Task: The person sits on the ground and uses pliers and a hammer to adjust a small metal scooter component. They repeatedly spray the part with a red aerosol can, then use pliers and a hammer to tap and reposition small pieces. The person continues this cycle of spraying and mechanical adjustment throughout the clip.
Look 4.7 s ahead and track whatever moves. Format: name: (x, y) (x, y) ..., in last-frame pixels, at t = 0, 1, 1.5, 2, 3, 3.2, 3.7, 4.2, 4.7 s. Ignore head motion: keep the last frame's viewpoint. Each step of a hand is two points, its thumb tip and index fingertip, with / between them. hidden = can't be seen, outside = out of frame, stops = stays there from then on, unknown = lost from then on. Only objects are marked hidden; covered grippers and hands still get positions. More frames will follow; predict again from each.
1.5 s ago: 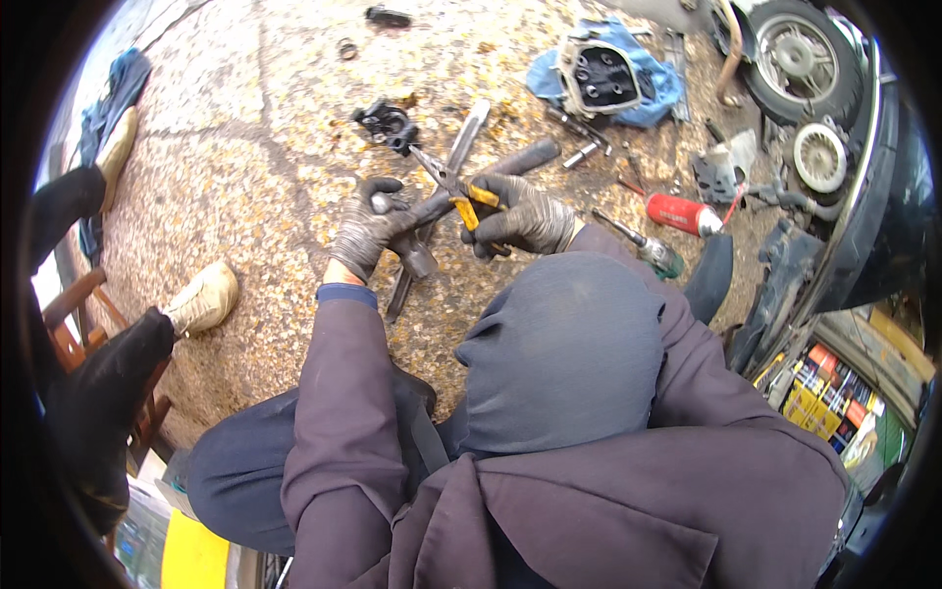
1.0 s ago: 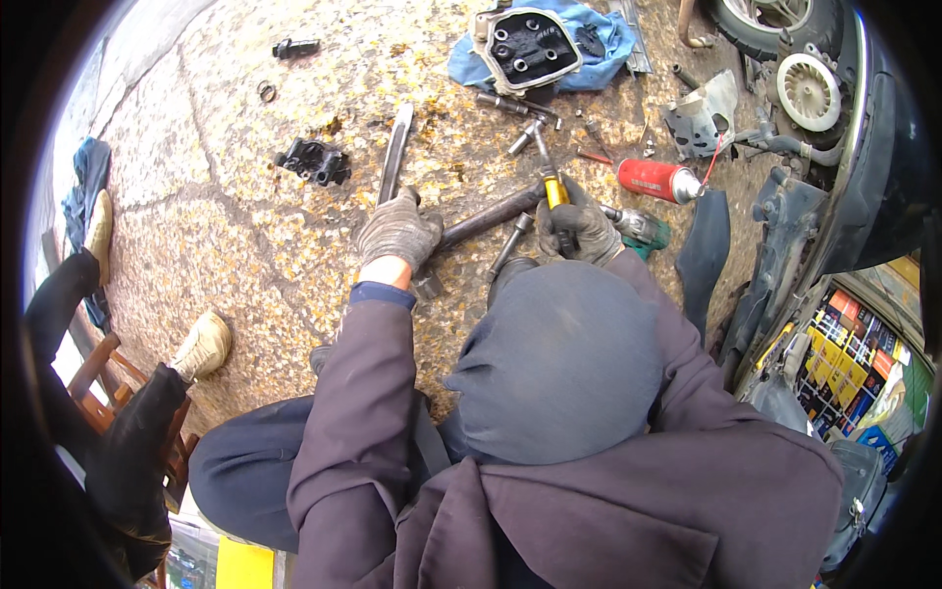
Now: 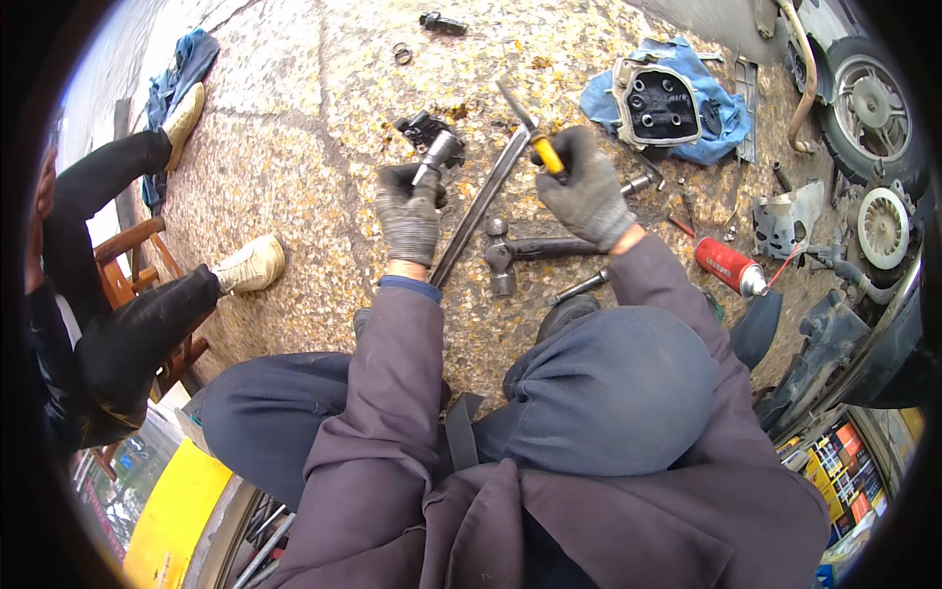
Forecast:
yellow-handled pliers: (539, 140) (438, 141) (441, 148) (442, 150) (431, 128) stops
long flat metal bar: (474, 216) (474, 216) (474, 216) (474, 216) (466, 228) (472, 219) (447, 222) (390, 174) (422, 134)
chrome deep socket: (436, 156) hidden hidden hidden (486, 208) stops
left hand: (433, 171)/(424, 169) (443, 153)/(418, 131) (441, 156)/(432, 143) (446, 160)/(444, 151) (475, 229)/(456, 200) (482, 234)/(458, 199) (449, 237)/(441, 213) (400, 180)/(391, 170) (430, 146)/(417, 108)
right hand: (538, 172)/(549, 147) (455, 187)/(458, 126) (458, 192)/(463, 119) (464, 190)/(463, 123) (458, 160)/(439, 106) (463, 162)/(450, 122) (466, 160)/(463, 128) (452, 163)/(446, 107) (455, 173)/(451, 104)

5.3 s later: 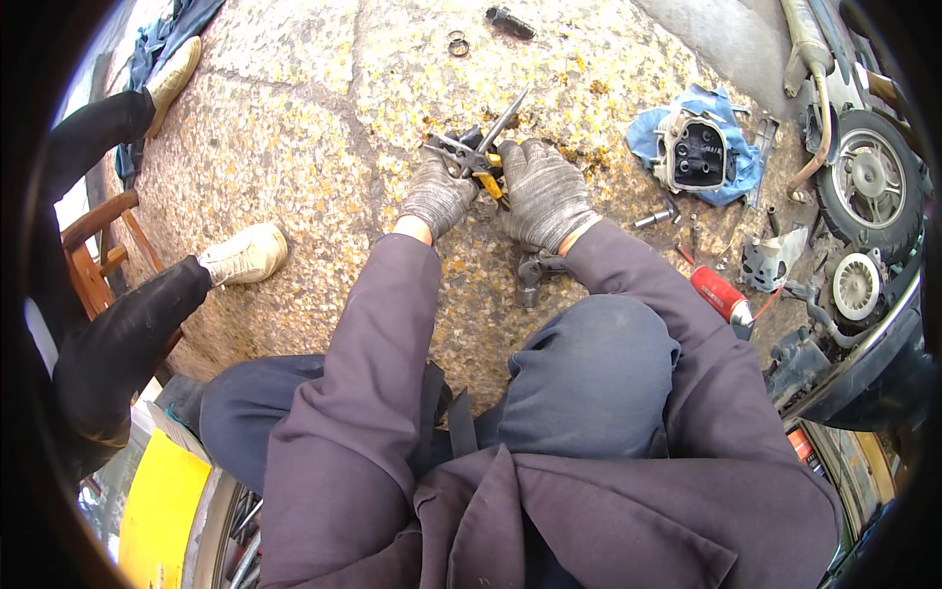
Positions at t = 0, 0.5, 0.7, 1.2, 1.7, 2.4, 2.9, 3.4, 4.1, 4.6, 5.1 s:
yellow-handled pliers: (480, 168) (481, 173) (485, 176) (464, 168) (463, 154) (550, 112) (560, 126) (544, 137) (544, 128) (498, 116) (495, 116)
long flat metal bar: (484, 144) (482, 151) (485, 155) (460, 140) (456, 139) (484, 258) stops
black rocker arm assembly: (468, 152) (466, 155) (468, 153) (453, 155) (452, 146) (492, 106) (507, 122) (497, 116) (504, 106) (487, 103) (483, 105)
left hand: (460, 160)/(459, 146) (465, 185)/(459, 168) (465, 194)/(450, 178) (458, 176)/(432, 153) (455, 181)/(411, 133) (490, 175)/(422, 140) (515, 143)/(500, 123) (501, 140)/(487, 118) (510, 124)/(495, 106) (480, 139)/(441, 125) (495, 255)/(461, 223)
right hand: (507, 200)/(510, 149) (506, 208)/(505, 154) (506, 207)/(507, 151) (488, 197)/(491, 158) (489, 188)/(488, 133) (546, 173)/(555, 111) (558, 189)/(574, 133) (551, 196)/(569, 142) (539, 177)/(569, 139) (524, 162)/(534, 108) (520, 155)/(525, 107)

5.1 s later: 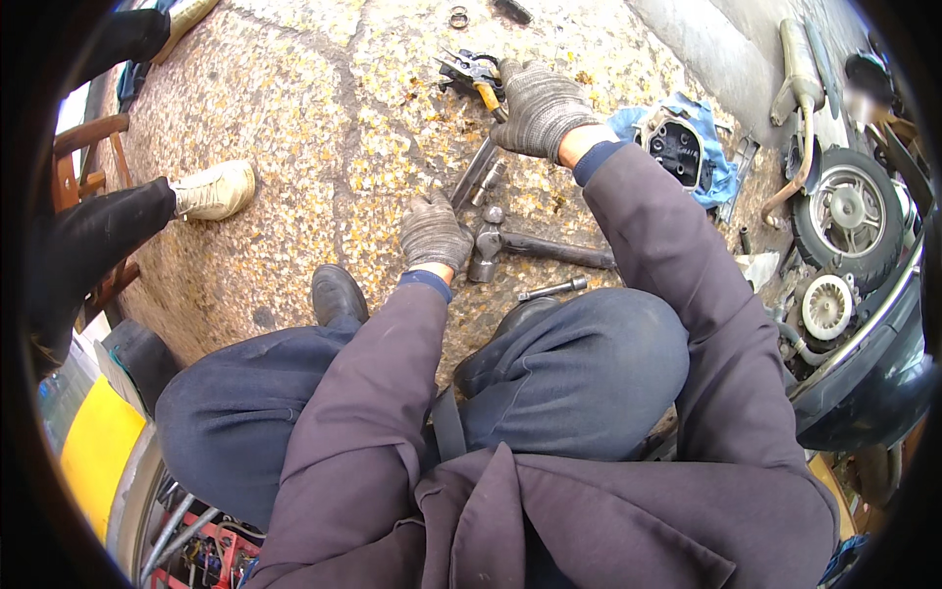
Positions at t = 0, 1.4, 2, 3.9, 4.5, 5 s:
yellow-handled pliers: (480, 82) (498, 59) (492, 69) (479, 86) (458, 65) (458, 57)
ball-peen hammer: (527, 246) (441, 119) (452, 112) (481, 83) (453, 64) (454, 47)
black rocker arm assembly: (471, 72) (474, 62) (478, 68) (466, 70) (442, 47) (446, 41)
left hand: (458, 229)/(428, 193) (404, 138)/(392, 132) (428, 158)/(402, 143) (471, 106)/(450, 83) (444, 93)/(428, 74) (453, 72)/(435, 53)
right hand: (497, 123)/(510, 81) (491, 105)/(523, 68) (499, 119)/(523, 72) (502, 122)/(512, 60) (474, 100)/(485, 39) (473, 94)/(483, 34)

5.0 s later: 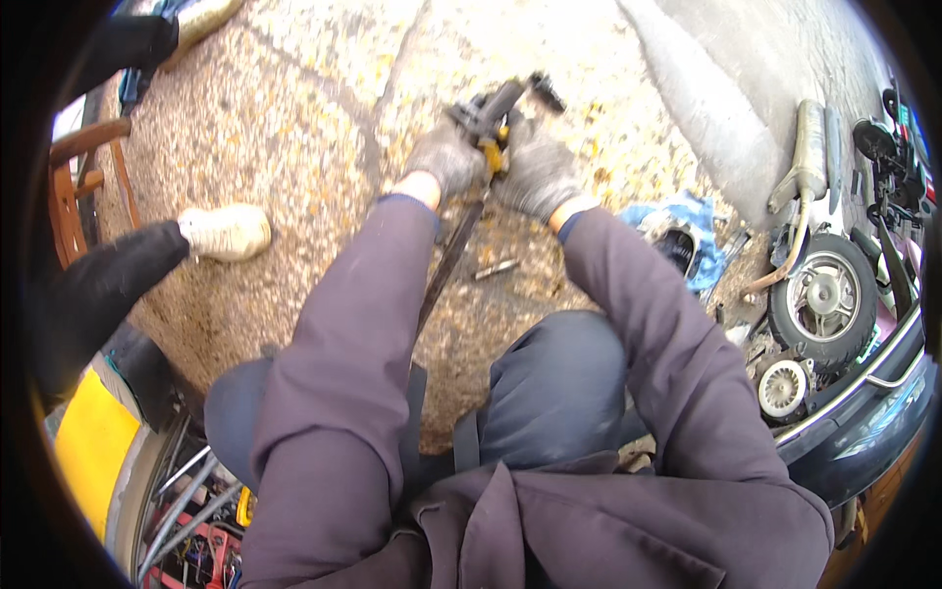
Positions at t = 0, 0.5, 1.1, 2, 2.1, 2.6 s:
yellow-handled pliers: (487, 138) (484, 127) (523, 157) stops
ball-peen hammer: (483, 121) (480, 117) (513, 146) stops
black rocker arm assembly: (477, 116) (474, 112) (515, 145) (509, 141) stops
left hand: (480, 153)/(462, 120) (482, 140)/(420, 95) (493, 176)/(472, 113) (496, 172)/(475, 145) (499, 171)/(476, 144) (498, 164)/(484, 122)
right hand: (497, 181)/(515, 116) (497, 177)/(522, 112) (511, 215)/(561, 155) (516, 207)/(545, 176) (515, 206)/(544, 173) (517, 209)/(549, 168)

